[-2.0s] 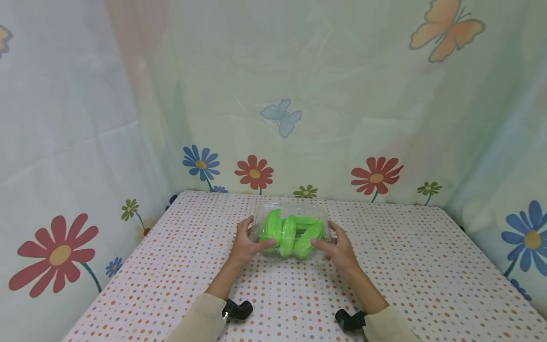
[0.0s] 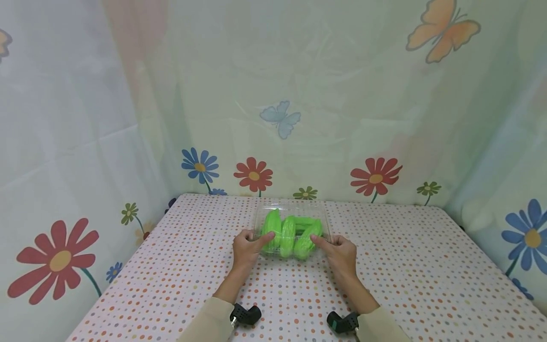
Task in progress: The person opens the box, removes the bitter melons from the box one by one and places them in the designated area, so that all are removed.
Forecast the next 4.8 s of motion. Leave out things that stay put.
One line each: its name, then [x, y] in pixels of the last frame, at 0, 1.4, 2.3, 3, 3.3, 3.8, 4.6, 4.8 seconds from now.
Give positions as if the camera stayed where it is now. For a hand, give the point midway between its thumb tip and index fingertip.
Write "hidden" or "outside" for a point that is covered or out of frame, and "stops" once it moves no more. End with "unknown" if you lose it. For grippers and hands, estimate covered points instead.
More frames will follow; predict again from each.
left hand: [275, 239] [271, 232] [268, 209] [269, 212] [268, 214] [269, 217] [272, 226] [272, 226]
right hand: [332, 242] [341, 221] [331, 199] [336, 188] [336, 186] [338, 195] [338, 208] [337, 210]

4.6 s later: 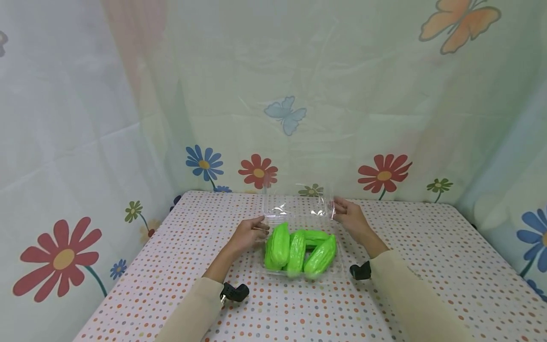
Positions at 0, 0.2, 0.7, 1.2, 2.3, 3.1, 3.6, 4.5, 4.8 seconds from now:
green bitter melon: [320, 257] [320, 257] [320, 257] [320, 257] [320, 257] [320, 257] [320, 257] [311, 262] [308, 263]
left hand: [277, 224] [277, 225] [276, 226] [274, 226] [266, 226] stops
right hand: [345, 206] [344, 208] [344, 212] [342, 215] [341, 212] [343, 216] [337, 221] [329, 234] [325, 232]

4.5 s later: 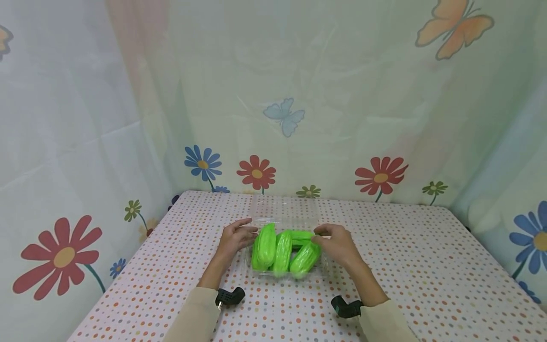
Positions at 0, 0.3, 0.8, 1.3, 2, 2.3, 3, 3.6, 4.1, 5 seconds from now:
green bitter melon: [305, 259] [303, 259] [300, 255] [298, 254] [297, 254] [297, 254] [296, 252] [296, 245] [300, 237] [314, 228]
right hand: [325, 234] [322, 232] [315, 227] [310, 231] [301, 238] [301, 238] [303, 238] [303, 231] [311, 219] [325, 209]

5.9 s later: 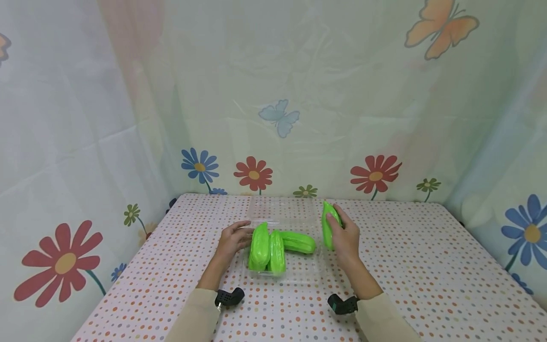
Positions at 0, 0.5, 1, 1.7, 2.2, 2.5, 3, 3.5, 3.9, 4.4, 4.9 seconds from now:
green bitter melon: [331, 225] [331, 229] [331, 235] [331, 239] stops
right hand: [344, 208] [347, 212] [346, 220] [347, 226] [345, 228] [345, 227] [344, 226] [342, 219] [334, 210] [313, 205] [292, 214]

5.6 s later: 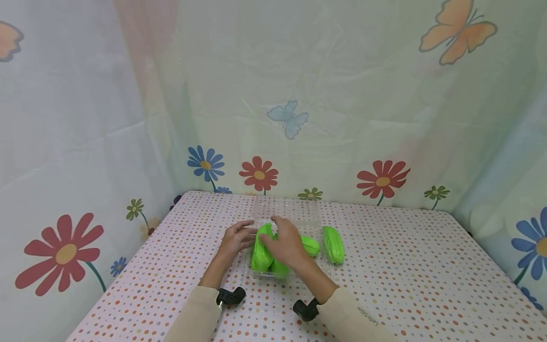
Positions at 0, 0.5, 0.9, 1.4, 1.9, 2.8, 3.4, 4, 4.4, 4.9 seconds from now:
green bitter melon: [264, 246] [263, 244] [261, 243] [261, 243] [263, 240] [279, 229] [294, 227] [306, 226] [315, 225] [326, 224]
right hand: [278, 225] [272, 231] [270, 234] [271, 235] [273, 233] [291, 221] [306, 218] [319, 215] [328, 215] [340, 214]

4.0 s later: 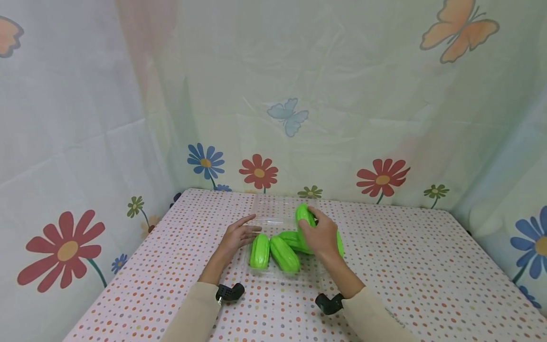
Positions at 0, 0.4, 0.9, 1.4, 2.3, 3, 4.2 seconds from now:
green bitter melon: [305, 224] [314, 223] [325, 223] [336, 221] [349, 230] [350, 238] [345, 241]
right hand: [318, 214] [328, 213] [339, 212] [351, 211] [366, 218] [365, 226] [362, 229]

